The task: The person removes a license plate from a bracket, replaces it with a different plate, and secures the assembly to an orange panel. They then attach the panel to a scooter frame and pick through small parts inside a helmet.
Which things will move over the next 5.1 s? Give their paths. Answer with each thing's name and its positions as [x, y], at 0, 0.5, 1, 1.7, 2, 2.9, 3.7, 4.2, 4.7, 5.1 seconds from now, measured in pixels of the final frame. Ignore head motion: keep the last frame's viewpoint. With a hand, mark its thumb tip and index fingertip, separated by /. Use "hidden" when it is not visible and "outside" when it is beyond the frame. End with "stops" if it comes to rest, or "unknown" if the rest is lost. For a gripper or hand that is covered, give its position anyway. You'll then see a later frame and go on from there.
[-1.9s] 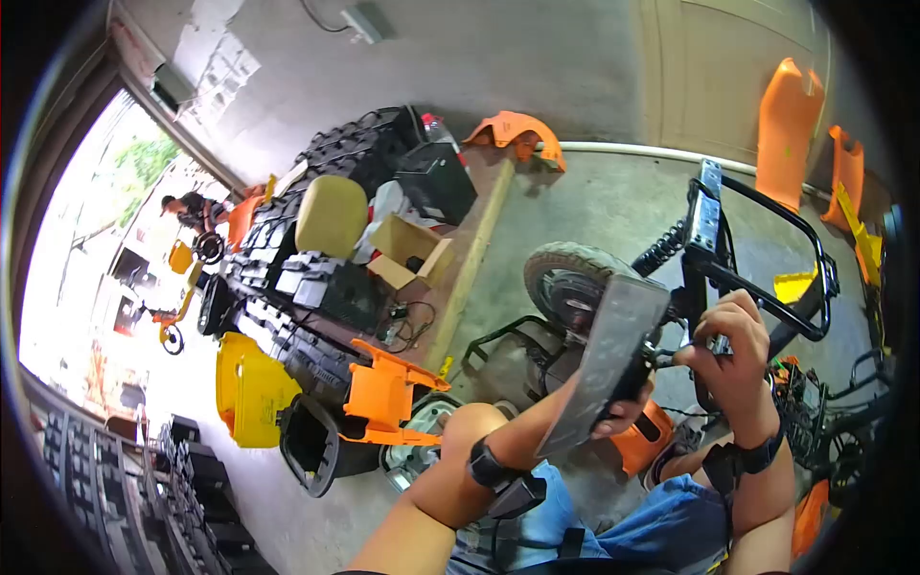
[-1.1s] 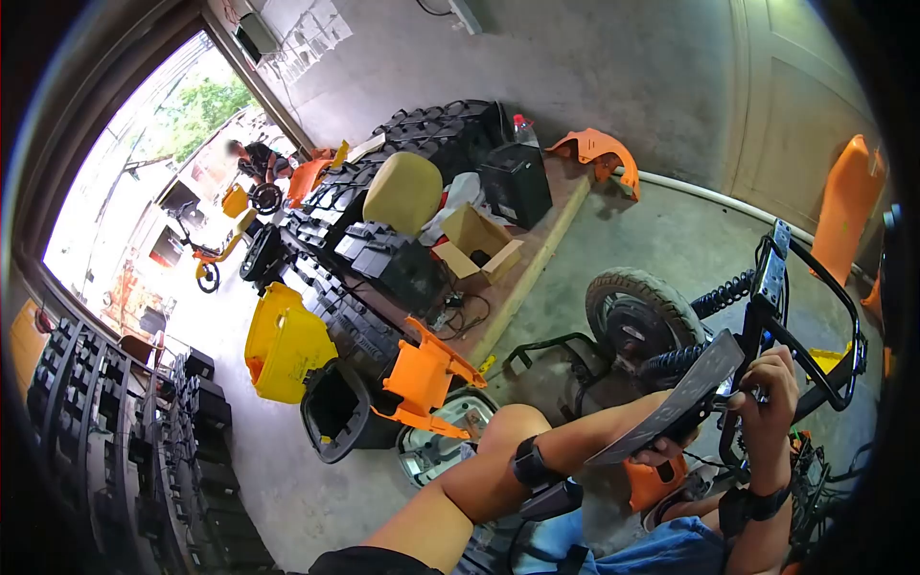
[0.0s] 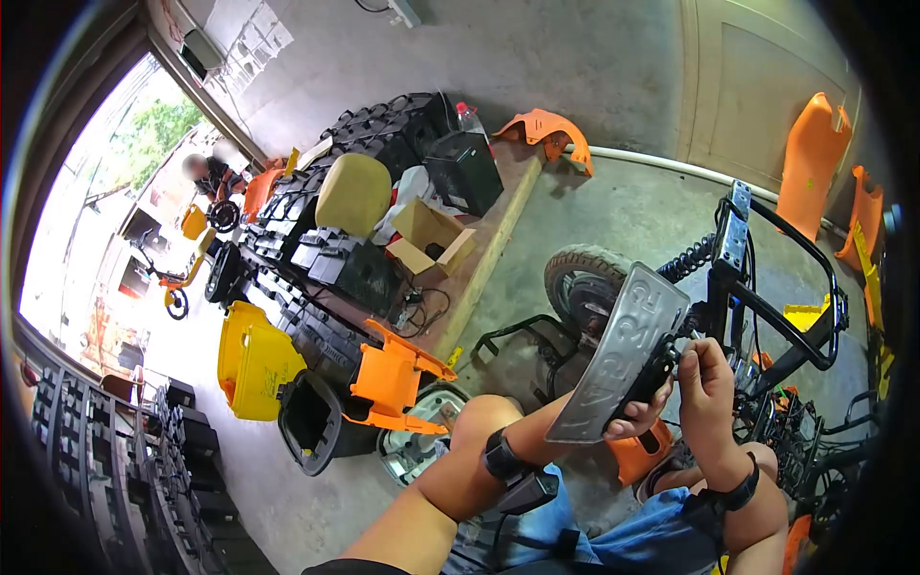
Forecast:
green license plate with black bracket: [624, 354] [612, 344] [632, 367] [632, 364] [633, 359] [625, 355] [630, 362] [628, 377] [672, 385] [678, 373]
metal offset wrench: [684, 355] [698, 344] [699, 363] [697, 360] [692, 361] [667, 361] [694, 363] [704, 372] [706, 363] [707, 356]
left hand: [623, 360]/[654, 394] [617, 351]/[657, 381] [646, 363]/[664, 408] [645, 359]/[658, 408] [642, 357]/[662, 406] [626, 339]/[649, 399] [639, 359]/[658, 404] [645, 369]/[655, 421] [686, 375]/[692, 392] [697, 355]/[680, 415]
right hand: [685, 353]/[678, 365] [705, 344]/[714, 340] [694, 367]/[717, 346] [689, 363]/[708, 345] [689, 360]/[705, 345] [677, 359]/[665, 371] [692, 367]/[712, 349] [692, 384]/[721, 354] [731, 363]/[749, 334] [751, 351]/[758, 321]

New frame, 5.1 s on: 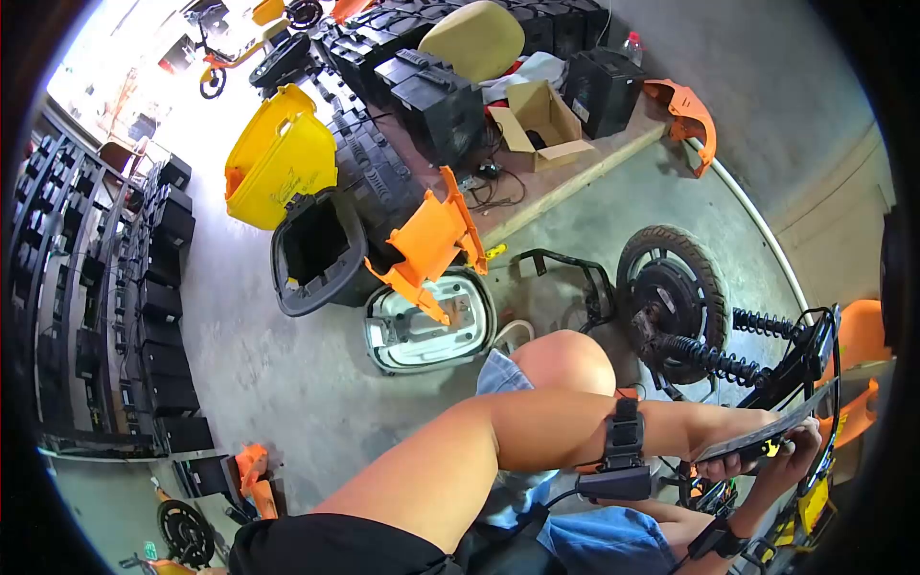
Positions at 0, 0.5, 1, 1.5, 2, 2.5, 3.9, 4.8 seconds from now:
green license plate with black bracket: [769, 427] [762, 398] [749, 389] [746, 391] [737, 409] [744, 402] [779, 396] [765, 388]
left hand: [788, 423]/[751, 463] [773, 395]/[763, 432] [767, 397]/[729, 446] [766, 397]/[723, 439] [745, 417]/[730, 444] [765, 397]/[720, 451] [787, 395]/[759, 452] [772, 389]/[756, 436]
right hand: [790, 443]/[799, 423] [777, 412]/[780, 411] [758, 436]/[781, 427] [768, 438]/[787, 433] [769, 443]/[787, 435] [768, 433]/[787, 423] [777, 423]/[767, 419] [782, 411]/[761, 417]

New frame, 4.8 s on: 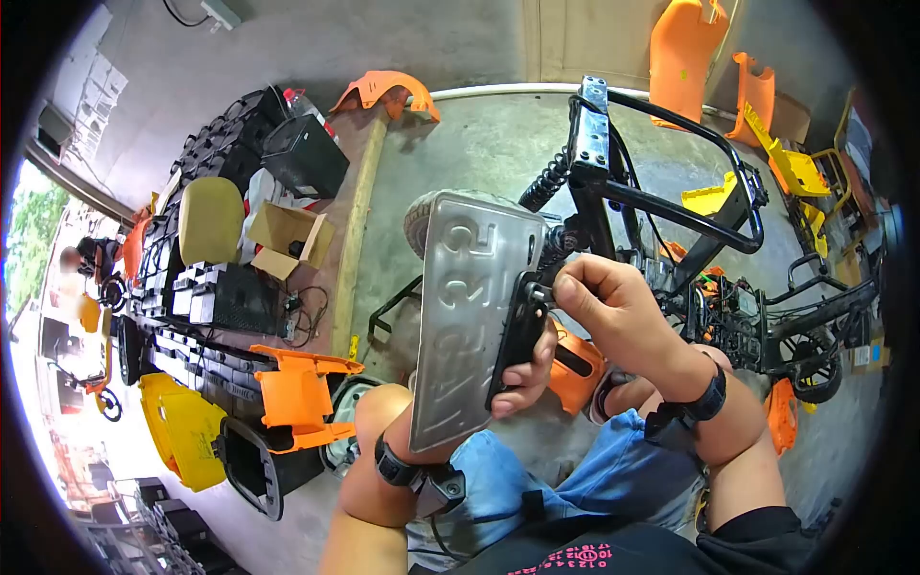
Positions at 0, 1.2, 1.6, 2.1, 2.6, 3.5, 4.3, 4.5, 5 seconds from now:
green license plate with black bracket: [471, 316] [506, 333] [512, 338] [512, 342] [521, 342] [485, 331] [473, 326] [467, 324] [466, 320]
metal offset wrench: [551, 295] [587, 303] [589, 305] [586, 306] [591, 307] [564, 305] [559, 296] [576, 290] hidden
left hand: [473, 314]/[539, 347] [521, 309]/[562, 335] [531, 336]/[552, 375] [540, 337]/[554, 374] [550, 333]/[554, 374] [482, 315]/[543, 376] [478, 318]/[541, 359] [463, 314]/[535, 353] [479, 297]/[537, 334]
right hand: [554, 285]/[552, 304] [585, 311]/[604, 277] [587, 320]/[603, 282] [585, 323]/[599, 282] [590, 322]/[605, 283] [555, 307]/[561, 291] [560, 288]/[556, 293] [571, 293]/[590, 272] [584, 309]/[609, 275]

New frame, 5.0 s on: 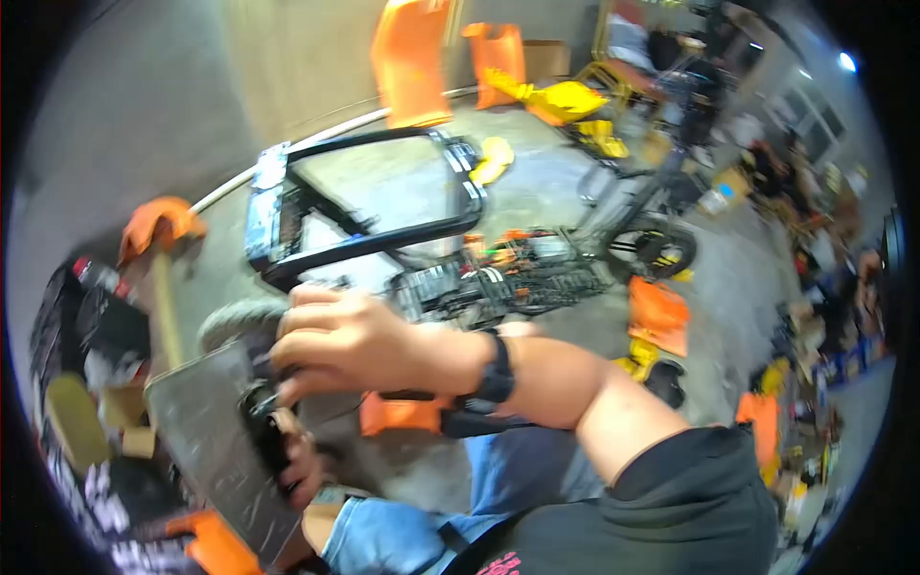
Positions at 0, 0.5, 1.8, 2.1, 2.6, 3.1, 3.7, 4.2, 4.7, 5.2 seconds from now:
green license plate with black bracket: [223, 448] [235, 441] [219, 450] [214, 445] [248, 443] [277, 457] [227, 464] [216, 457] [222, 422] [226, 457]
metal offset wrench: hidden hidden [269, 397] [281, 388] [292, 380] [299, 400] [278, 402] [266, 409] [284, 344] [288, 375]
left hand: [224, 424]/[284, 430] [236, 440]/[301, 430] [216, 444]/[290, 447] [211, 443]/[278, 446] [245, 440]/[311, 448] [288, 443]/[314, 439] [219, 459]/[296, 481] [204, 442]/[276, 453] [239, 436]/[285, 415] [232, 454]/[295, 443]
right hand: [291, 398]/[289, 361] [305, 414]/[307, 378] [266, 395]/[282, 399] [281, 390]/[288, 362] [298, 401]/[289, 362] [310, 405]/[290, 376] [267, 405]/[283, 379] [260, 403]/[281, 394] [270, 293]/[281, 313] [267, 334]/[283, 345]

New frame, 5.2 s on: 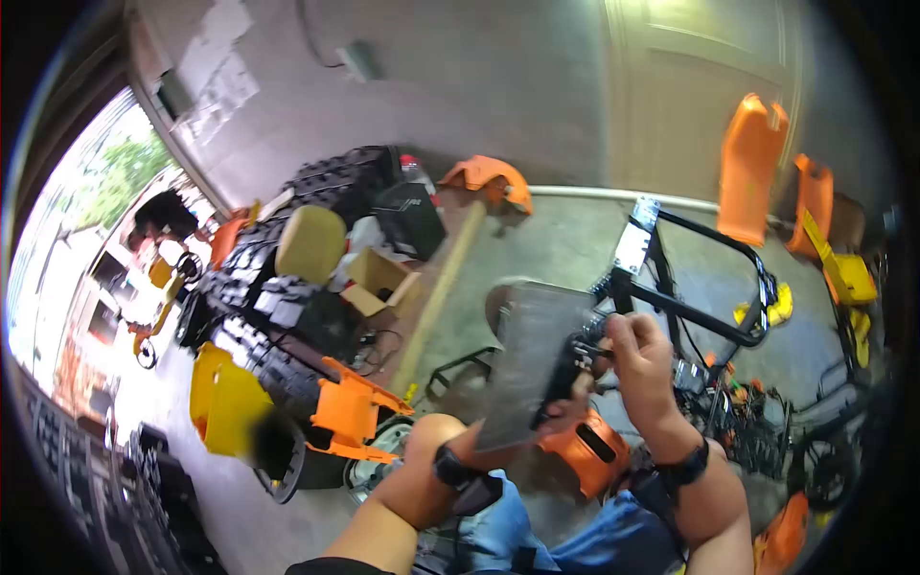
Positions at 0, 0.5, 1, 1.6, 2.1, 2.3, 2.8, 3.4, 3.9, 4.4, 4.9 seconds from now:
green license plate with black bracket: [532, 362] [512, 398] [510, 354] [555, 436] [590, 465] [592, 455] [572, 417] [563, 451] [572, 455] [582, 453] [588, 448]
metal offset wrench: [601, 352] [587, 370] [623, 305] [640, 359] [605, 446] [617, 434] [622, 398] [620, 388] [626, 383] [628, 389] [634, 393]
left hand: [544, 363]/[580, 390] [542, 382]/[565, 408] [487, 359]/[502, 348] [538, 429]/[545, 416] [574, 444]/[597, 428] [578, 422]/[587, 396] [558, 410]/[578, 410] [563, 452]/[561, 460] [575, 453]/[579, 458] [591, 451]/[590, 453] [593, 442]/[591, 439]
right hand: [613, 320]/[611, 333] [594, 328]/[597, 348] [635, 292]/[619, 320] [628, 379]/[642, 383] [598, 458]/[611, 442] [604, 445]/[615, 442] [606, 403]/[615, 416] [630, 387]/[636, 395] [640, 393]/[640, 394] [637, 397]/[640, 399] [640, 401]/[645, 399]

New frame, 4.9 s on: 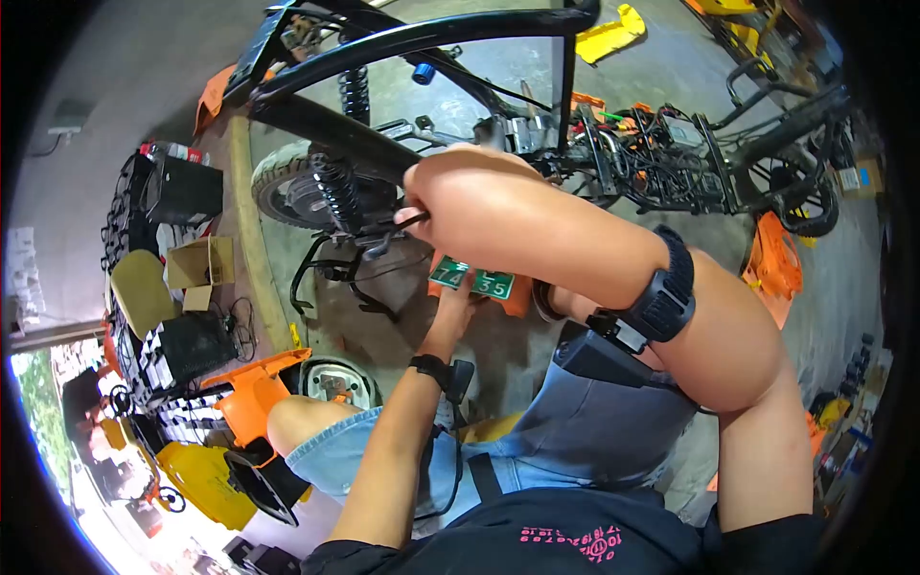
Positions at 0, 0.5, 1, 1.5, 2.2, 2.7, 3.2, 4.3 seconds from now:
green license plate with black bracket: [471, 279] [472, 285] [473, 292] [477, 297] [483, 305] [486, 308] [394, 308] [338, 353]
metal offset wrench: [402, 224] [398, 234] [420, 229] [397, 228] [435, 226] [426, 231] [430, 210] [428, 435]
orange panel with oval slot: [497, 292] [497, 292] [497, 292] hidden hidden [446, 290] [473, 334] [273, 399]
left hand: [471, 271]/[470, 265] [480, 286]/[471, 270] [455, 281]/[459, 256] [479, 289]/[485, 256] [483, 315]/[494, 275] [475, 327]/[483, 284] [405, 364]/[417, 315] [310, 326]/[357, 303]
right hand: [419, 231]/[434, 218] [433, 249]/[422, 231] [508, 278]/[484, 237] [468, 267]/[459, 240] [483, 252]/[472, 226] [460, 233]/[467, 233] [443, 217]/[439, 200] [419, 417]/[393, 370]

